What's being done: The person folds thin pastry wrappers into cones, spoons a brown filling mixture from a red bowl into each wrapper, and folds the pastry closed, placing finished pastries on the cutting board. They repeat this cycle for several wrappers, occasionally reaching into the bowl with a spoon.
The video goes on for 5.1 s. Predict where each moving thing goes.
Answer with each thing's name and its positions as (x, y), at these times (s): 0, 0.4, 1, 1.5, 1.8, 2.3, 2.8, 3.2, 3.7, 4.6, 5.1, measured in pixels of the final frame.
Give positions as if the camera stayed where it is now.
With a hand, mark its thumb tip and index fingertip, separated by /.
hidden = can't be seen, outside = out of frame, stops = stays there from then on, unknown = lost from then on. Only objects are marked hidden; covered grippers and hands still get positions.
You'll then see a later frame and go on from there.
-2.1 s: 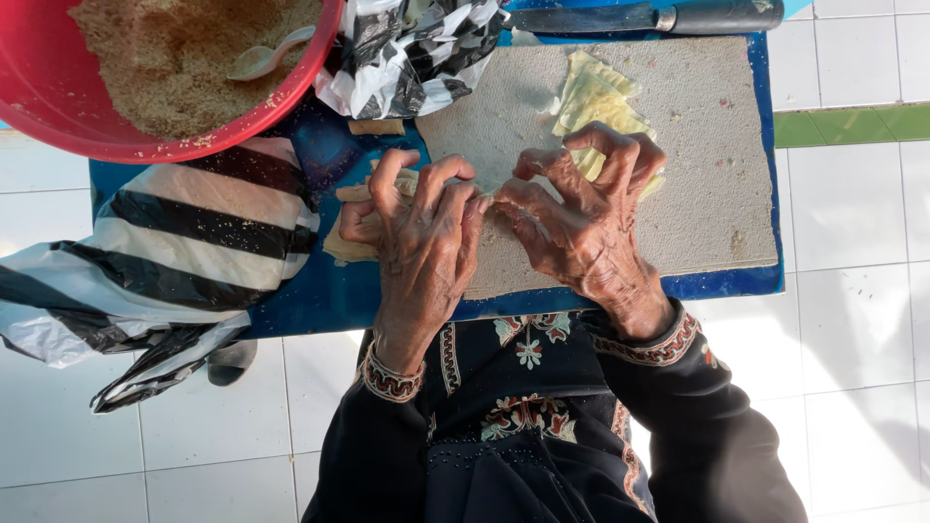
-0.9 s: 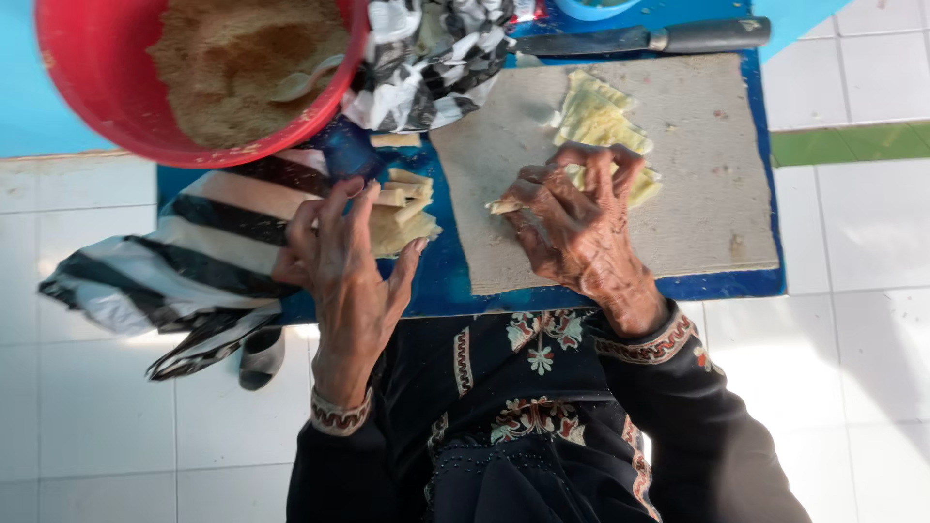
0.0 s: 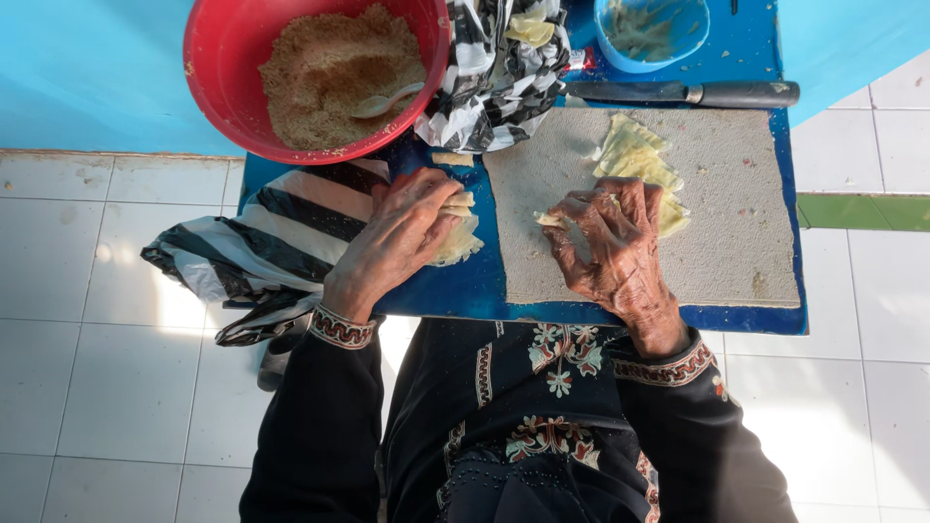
small rolled pastry: (549, 219) (571, 217) (523, 193) (462, 193) (469, 199) (481, 209) hidden hidden hidden hidden hidden
bunch of rolled pastries: (455, 202) (438, 171) (430, 166) (373, 174) (386, 193) (454, 219) (524, 237) (547, 287) (600, 409) (727, 258) hidden
thin triangular pastry wrapper: (456, 232) (445, 202) (458, 184) (476, 182) stops
left hand: (458, 221)/(458, 183) (435, 192)/(436, 172) (420, 178)/(437, 164) (364, 185)/(383, 163) (388, 214)/(391, 185) (464, 240)/(449, 204) (511, 242)/(493, 198) (445, 172)/(441, 154) (566, 407)/(592, 385) (586, 276)/(551, 224) (582, 271)/(559, 223)
right hand: (554, 234)/(559, 208) (565, 236)/(574, 217) (522, 212)/(516, 198) (474, 205)/(480, 185) (435, 252)/(432, 236) (488, 217)/(480, 202) (553, 209)/(520, 204) (568, 260)/(538, 260) (630, 388)/(592, 375) (771, 250)/(768, 243) (741, 341)/(728, 336)

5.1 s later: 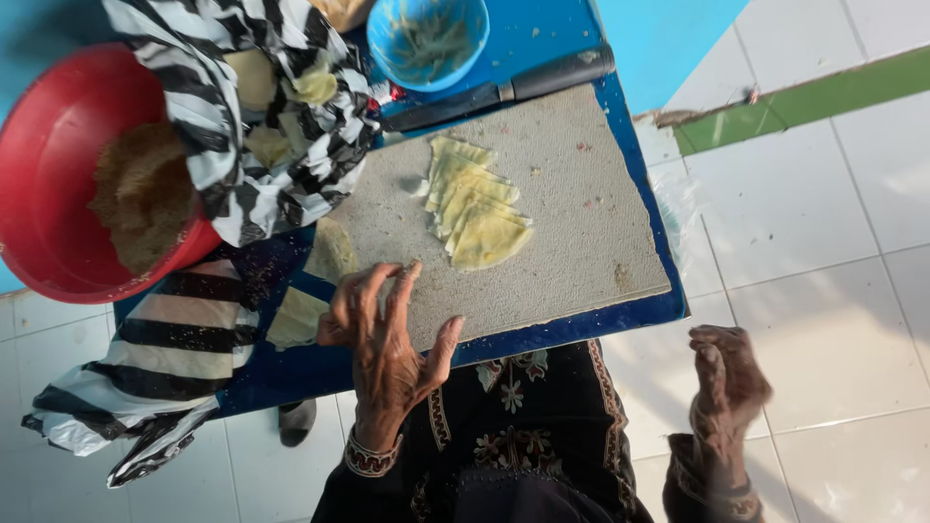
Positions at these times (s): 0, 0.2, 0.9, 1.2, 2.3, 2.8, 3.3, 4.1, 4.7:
white plastic spoon: (177, 176) (177, 176) (177, 176) (177, 176) (177, 176) (170, 174) (170, 158) (135, 169) (300, 213)
pale yellow pastry wrapper: (491, 237) (491, 237) (470, 206) (494, 127) (442, 278) stops
left hand: (460, 320)/(416, 268) (467, 324)/(431, 269) (453, 287)/(419, 216) (455, 284)/(423, 222) (382, 297)/(374, 286) (375, 312)/(357, 273) (384, 310)/(368, 266) (384, 316)/(377, 284) (376, 312)/(364, 300)
right hand: (705, 338)/(692, 331) (597, 319)/(592, 306) (487, 209)/(486, 196) (506, 127)/(513, 119) (329, 194)/(278, 172) (90, 179)/(96, 166) (77, 162)/(102, 156) (27, 168)/(47, 156) (270, 265)/(259, 230)

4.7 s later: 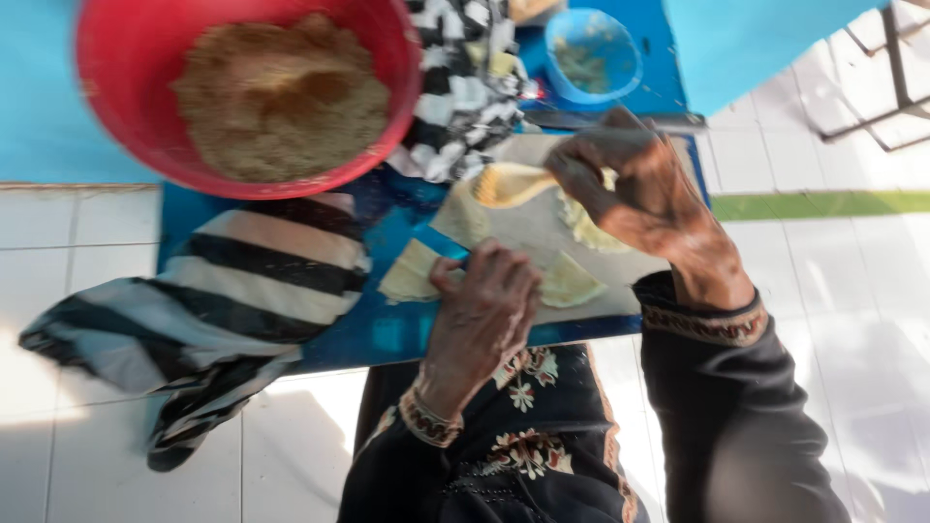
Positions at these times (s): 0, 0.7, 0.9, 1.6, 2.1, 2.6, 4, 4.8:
white plastic spoon: (535, 180) (594, 278) (584, 283) (601, 270) (348, 127) (266, 159) stops
pale yellow pastry wrapper: (567, 282) (556, 285) (548, 284) (551, 282) (551, 281) (551, 280) (542, 286) (539, 287)
left hand: (533, 296)/(527, 282) (542, 311)/(535, 279) (538, 310)/(531, 279) (534, 305)/(527, 279) (520, 300)/(516, 260) (530, 305)/(521, 268) (547, 300)/(546, 288) (540, 311)/(545, 296)
right hand: (570, 218)/(562, 182) (619, 282)/(631, 265) (613, 288)/(618, 274) (625, 276)/(630, 267) (402, 125)/(375, 78) (597, 289)/(598, 272) (563, 297)/(573, 283) (565, 312)/(567, 288)

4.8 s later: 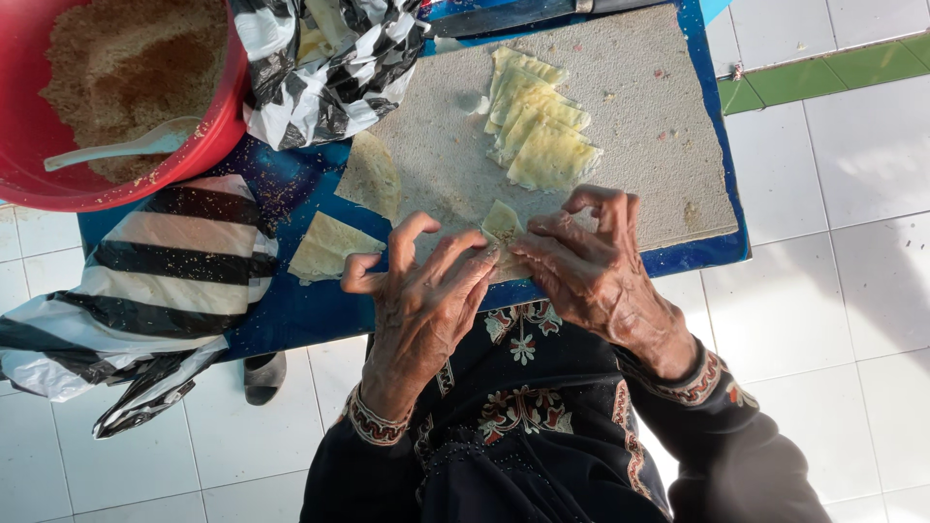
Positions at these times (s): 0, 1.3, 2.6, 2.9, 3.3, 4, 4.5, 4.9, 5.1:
pale yellow pastry wrapper: (503, 237) (496, 228) (496, 225) (492, 225) (495, 221) (488, 206) (483, 196) (479, 204) (475, 208)
left hand: (489, 272)/(490, 255) (483, 253)/(492, 233) (490, 243)/(492, 224) (488, 245)/(484, 216) (484, 235)/(482, 211) (481, 229)/(475, 193) (479, 223)/(466, 186) (477, 223)/(470, 186) (477, 227)/(467, 202)
right hand: (524, 269)/(517, 242) (509, 248)/(509, 224) (519, 233)/(499, 210) (489, 247)/(505, 209) (495, 239)/(508, 202) (505, 226)/(500, 195) (476, 221)/(486, 165) (493, 219)/(491, 182) (484, 232)/(488, 210)

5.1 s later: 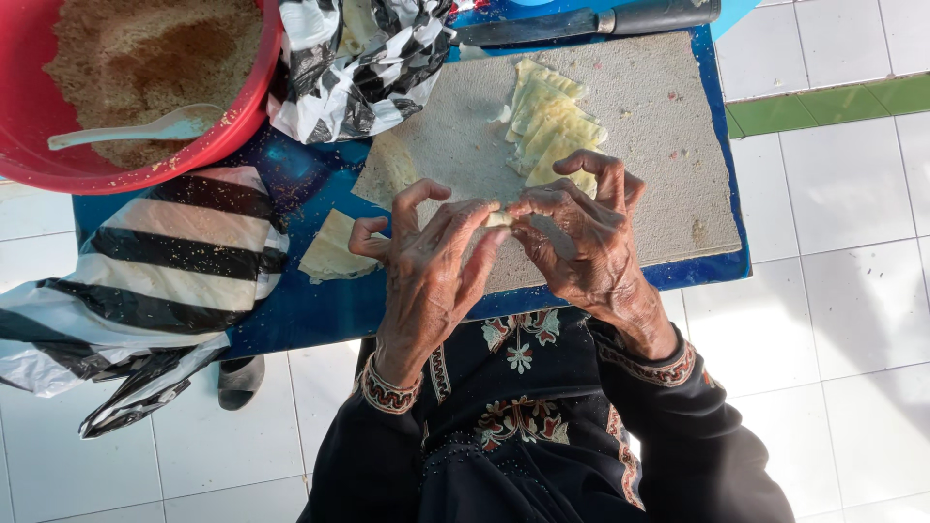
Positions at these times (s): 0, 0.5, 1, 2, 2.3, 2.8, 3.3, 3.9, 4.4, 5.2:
pale yellow pastry wrapper: (497, 218) (485, 201) (481, 195) (467, 193) (461, 197) (463, 201) (478, 200) (480, 210) (480, 212) (321, 188)
left hand: (499, 236)/(491, 211) (489, 216)/(479, 193) (488, 211)/(478, 190) (472, 207)/(454, 183) (469, 209)/(456, 185) (472, 212)/(454, 188) (481, 219)/(469, 192) (486, 221)/(477, 196) (487, 227)/(477, 206) (335, 206)/(320, 188)
right hand: (503, 242)/(510, 221) (564, 59)/(564, 23) (523, 18)/outside (496, 223)/(482, 187) (496, 209)/(477, 184) (483, 216)/(475, 189) (482, 229)/(485, 180) (485, 236)/(497, 201) (490, 234)/(501, 201) (522, 215)/(519, 209)

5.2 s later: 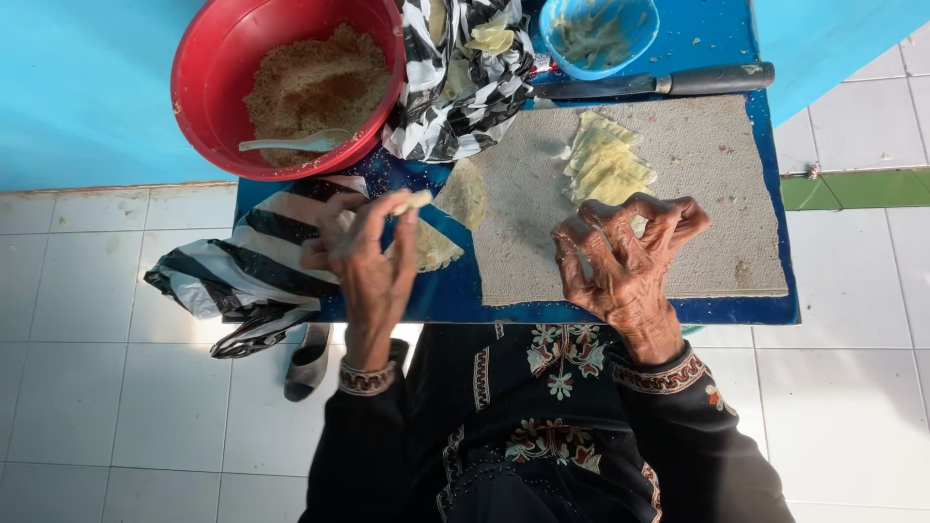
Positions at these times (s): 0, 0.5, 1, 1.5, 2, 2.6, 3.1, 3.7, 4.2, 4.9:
pale yellow pastry wrapper: (411, 200) (403, 198) (311, 119) hidden hidden hidden hidden hidden (342, 139) (342, 139)
pale yellow pastry wrapper: (615, 182) (615, 182) (615, 182) (615, 182) (620, 176) (666, 163) (558, 240) (557, 242) (540, 241) (552, 227)
left hand: (419, 215)/(411, 200) (410, 212)/(398, 197) (319, 134)/(299, 129) (315, 142)/(288, 111) (565, 221)/(592, 167) (567, 215)/(582, 159) (529, 273)/(526, 250) (534, 274)/(529, 256) (525, 261)/(523, 253) (522, 256)/(519, 246)
right hand: (569, 242)/(566, 234) (573, 231)/(581, 222) (643, 220)/(665, 201) (630, 217)/(637, 198) (604, 212)/(619, 196) (670, 175)/(675, 166) (563, 267)/(560, 243) (599, 252)/(568, 228) (567, 222)/(549, 210) (613, 102)/(607, 72)

